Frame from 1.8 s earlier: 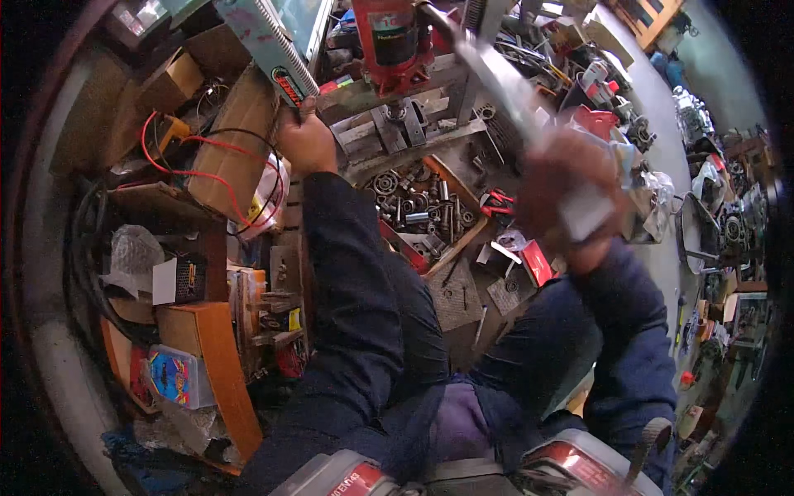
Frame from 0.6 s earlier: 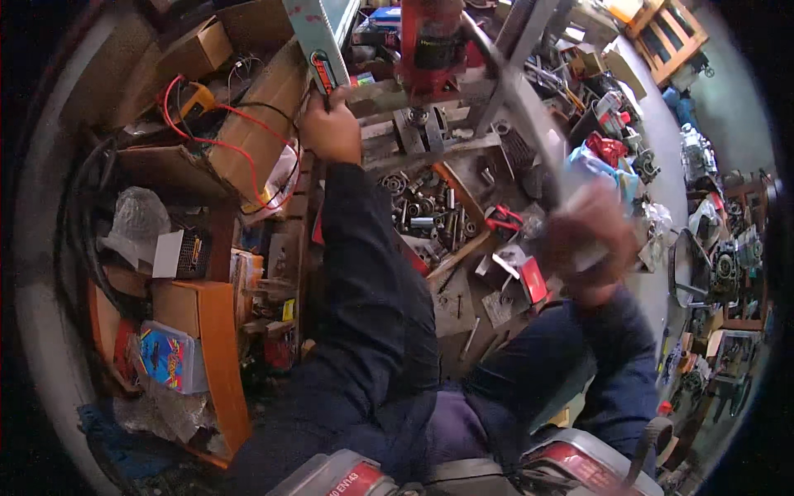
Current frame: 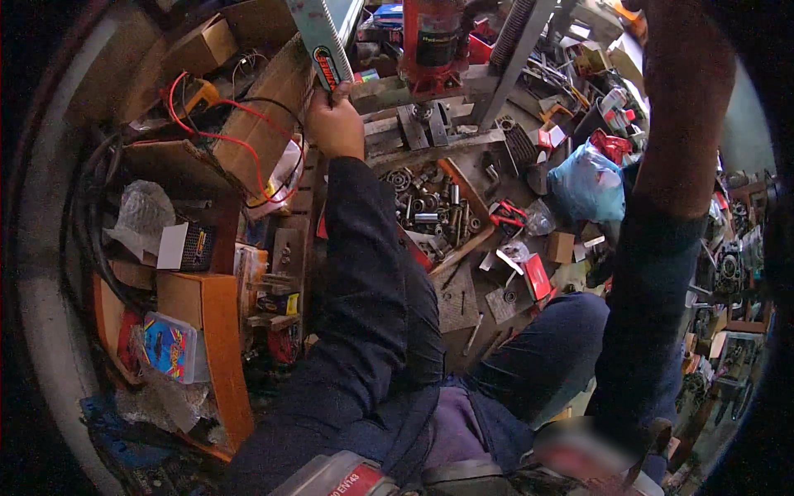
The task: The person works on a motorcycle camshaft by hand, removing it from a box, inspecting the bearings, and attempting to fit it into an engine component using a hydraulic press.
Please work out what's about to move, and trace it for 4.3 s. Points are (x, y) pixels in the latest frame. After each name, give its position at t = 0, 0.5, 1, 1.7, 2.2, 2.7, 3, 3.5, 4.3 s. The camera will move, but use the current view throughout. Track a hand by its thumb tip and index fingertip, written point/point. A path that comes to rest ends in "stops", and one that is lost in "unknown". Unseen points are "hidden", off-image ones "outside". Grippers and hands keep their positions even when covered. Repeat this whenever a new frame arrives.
steel pipe jack handle: outside outside outside (488, 159) (500, 150) (534, 118) (554, 127) stops
left hand: (347, 81)/(334, 81) (332, 87)/(321, 85) (343, 82)/(332, 81) (356, 80)/(344, 79) (349, 79)/(338, 79) (338, 85)/(320, 85) (343, 80)/(330, 84) (415, 121)/(386, 107) (394, 111)/(391, 106)
right hand: (646, 50)/(644, 30) outside outside (482, 251)/(481, 231) (477, 244)/(470, 232) (552, 133)/(555, 124) (451, 79)/(434, 95) (414, 80)/(428, 102) (458, 127)/(454, 136)

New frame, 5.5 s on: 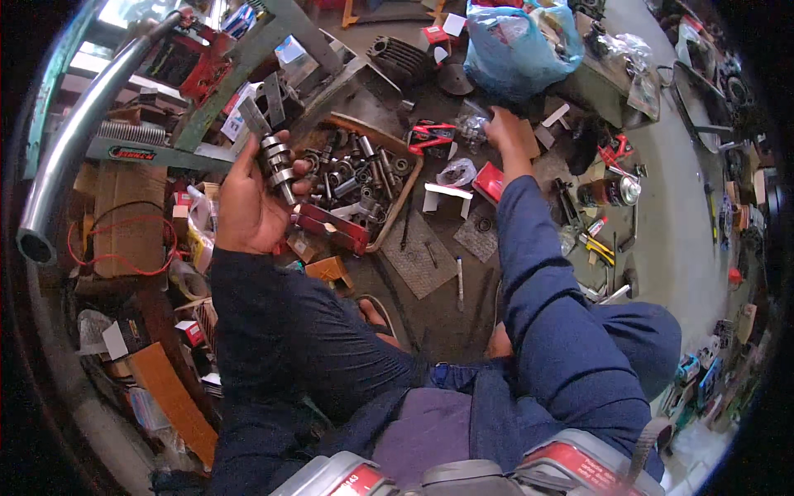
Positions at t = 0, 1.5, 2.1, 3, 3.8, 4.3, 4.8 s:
steel camshaft: (278, 165) (257, 183) (270, 189) (266, 192) (260, 196) (254, 192) (256, 185)
red and black camshaft box: (432, 138) (432, 138) (432, 138) (432, 138) (440, 124) (442, 118) (442, 118)
left hand: (249, 137)/(288, 134) (250, 139)/(263, 141) (265, 139)/(276, 147) (256, 143)/(268, 151) (246, 150)/(262, 154) (240, 151)/(258, 158) (236, 154)/(263, 154)
right hand: (482, 123)/(491, 108) (489, 105)/(500, 99) (468, 196)/(462, 168) (456, 140)/(464, 127) (458, 115)/(467, 102) (463, 104)/(472, 114) (434, 126)/(442, 122)

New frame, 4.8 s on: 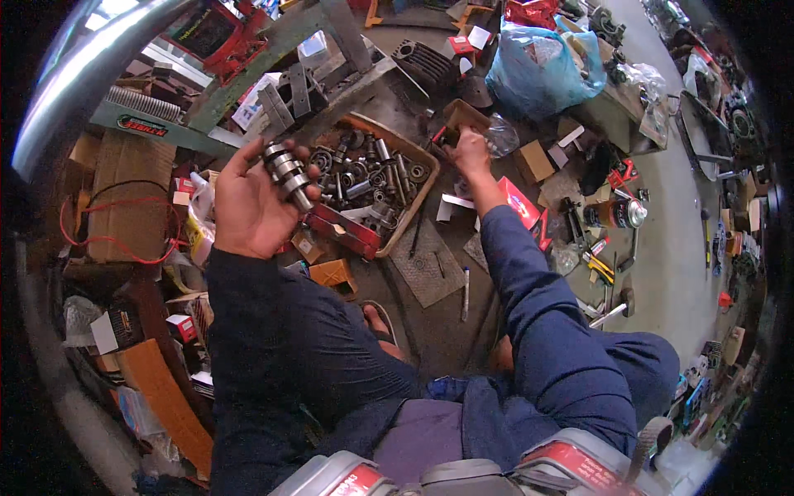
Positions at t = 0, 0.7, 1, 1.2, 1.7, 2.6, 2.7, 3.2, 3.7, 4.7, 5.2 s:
steel camshaft: (288, 174) (293, 176) (306, 182) (305, 184) (365, 193) (341, 166) (340, 171) (386, 207) (396, 216) (330, 158) (334, 165)
red and black camshaft box: (459, 128) (449, 136) (451, 143) (447, 144) (462, 112) (439, 134) (436, 136) (448, 160) (453, 172) (401, 135) (395, 166)
left hand: (259, 139)/(290, 142) (261, 152)/(291, 145) (287, 143)/(308, 146) (303, 148)/(310, 150) (373, 142)/(380, 151) (367, 179)/(358, 152) (364, 179)/(355, 153) (417, 216)/(408, 182) (442, 237)/(434, 198) (357, 147)/(367, 141) (358, 149)/(370, 152)
right hand: (451, 136)/(459, 132) (464, 136)/(459, 131) (465, 155)/(485, 114) (451, 171)/(466, 135) (478, 134)/(479, 113) (526, 171)/(466, 108) (525, 171)/(462, 110) (511, 142)/(473, 129) (515, 156)/(466, 127) (457, 166)/(421, 82) (422, 202)/(378, 95)

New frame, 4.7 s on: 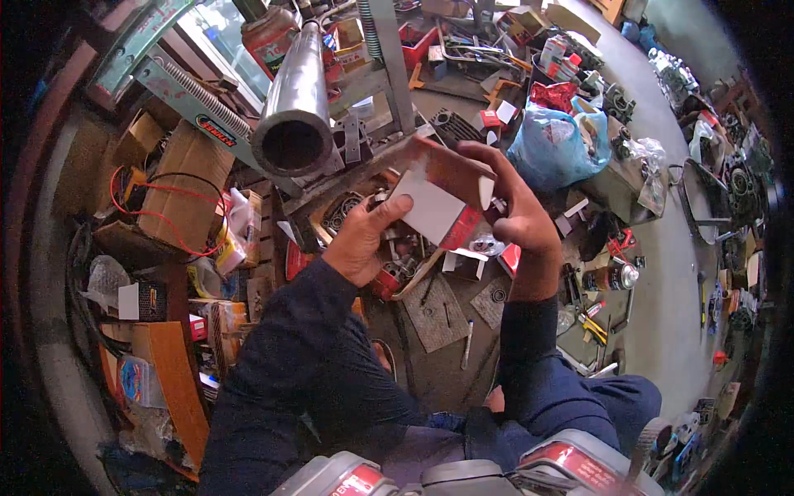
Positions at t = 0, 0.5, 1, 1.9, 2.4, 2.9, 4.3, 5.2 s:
steel camshaft: (378, 203) (380, 210) (383, 207) (374, 202) (367, 199) (338, 195) (426, 363) (344, 276)
red and black camshaft box: (440, 195) (432, 218) (442, 212) (433, 204) (417, 205) (391, 192) (304, 256) hidden
left hand: (404, 199)/(409, 195) (405, 200)/(409, 205) (407, 198)/(415, 202) (401, 192)/(401, 195) (394, 180)/(395, 184) (362, 171)/(357, 175) (449, 349)/(441, 354) (318, 241)/(346, 244)
right hand: (481, 222)/(460, 154) (452, 247)/(426, 160) (470, 256)/(440, 160) (467, 231)/(442, 150) (424, 232)/(416, 163) (411, 233)/(397, 167) (308, 271)/(311, 235) (321, 234)/(302, 239)

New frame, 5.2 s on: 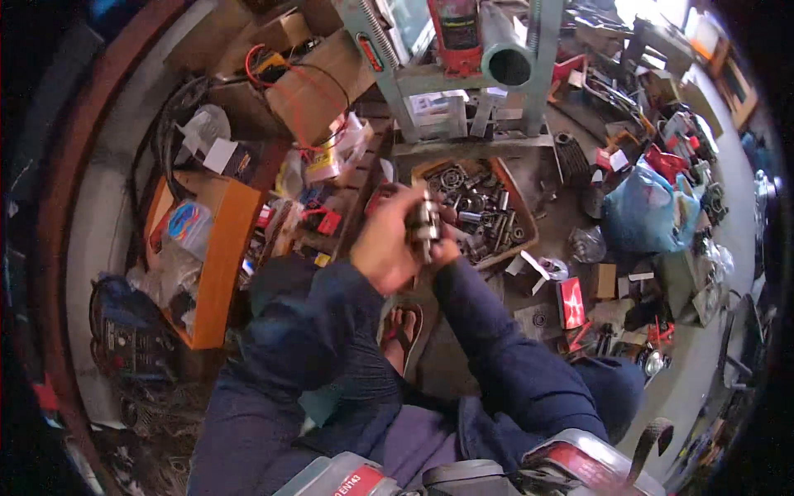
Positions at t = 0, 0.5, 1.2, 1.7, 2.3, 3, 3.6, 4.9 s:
steel camshaft: (426, 224) (450, 156) (456, 163) (455, 153) (453, 155) (449, 153) (457, 153) (480, 139)
round metal flange collar: hidden (517, 155) (502, 172) (511, 178) (504, 181) (506, 173) (499, 176) (516, 182)
left hand: (418, 183)/(440, 198) (420, 119)/(465, 127) (477, 170)/(474, 145) (487, 182)/(477, 139) (495, 186)/(476, 144) (491, 181)/(469, 136) (479, 159)/(469, 133) (469, 138)/(485, 113)
right hand: (410, 188)/(389, 186) (507, 168)/(530, 132) (490, 195)/(513, 141) (492, 191)/(521, 144) (494, 196)/(512, 160) (499, 184)/(530, 175) (495, 195)/(509, 146) (495, 202)/(532, 166)

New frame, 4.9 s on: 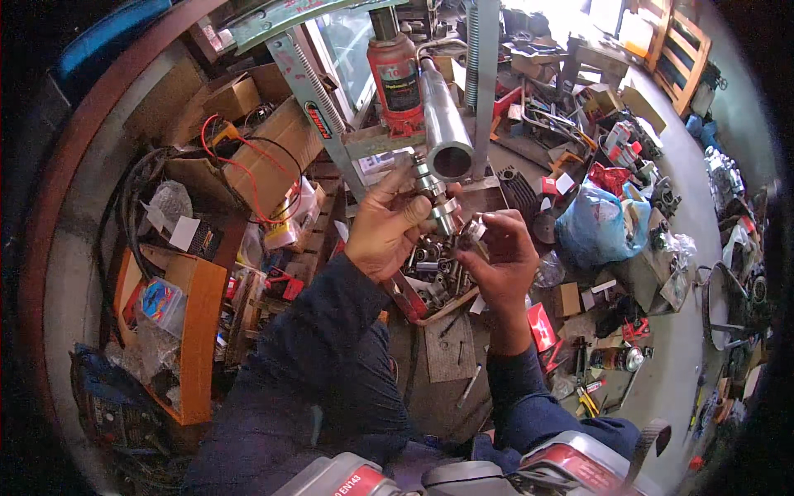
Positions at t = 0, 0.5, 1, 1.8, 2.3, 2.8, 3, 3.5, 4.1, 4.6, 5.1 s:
steel camshaft: (435, 198) (439, 205) (439, 212) (462, 213) (458, 216) (453, 215) (462, 216) (561, 214) (635, 191) (611, 176) (601, 161)
round metal flange collar: (473, 232) (454, 238) (445, 239) (470, 229) (463, 236) (458, 243) (464, 245) (550, 249) (622, 270) (621, 245) (623, 222)
left hand: (425, 199)/(438, 172) (417, 194)/(438, 172) (415, 188)/(440, 179) (448, 214)/(474, 215) (443, 201)/(464, 204) (436, 194)/(460, 184) (440, 196)/(467, 182) (546, 186)/(582, 175) (623, 160)/(642, 147) (595, 148)/(604, 129) (593, 160)/(578, 109)
right hand: (455, 254)/(485, 215) (436, 254)/(469, 226) (433, 252)/(467, 231) (454, 235)/(490, 214) (444, 242)/(483, 218) (433, 256)/(483, 227) (445, 261)/(499, 231) unknown

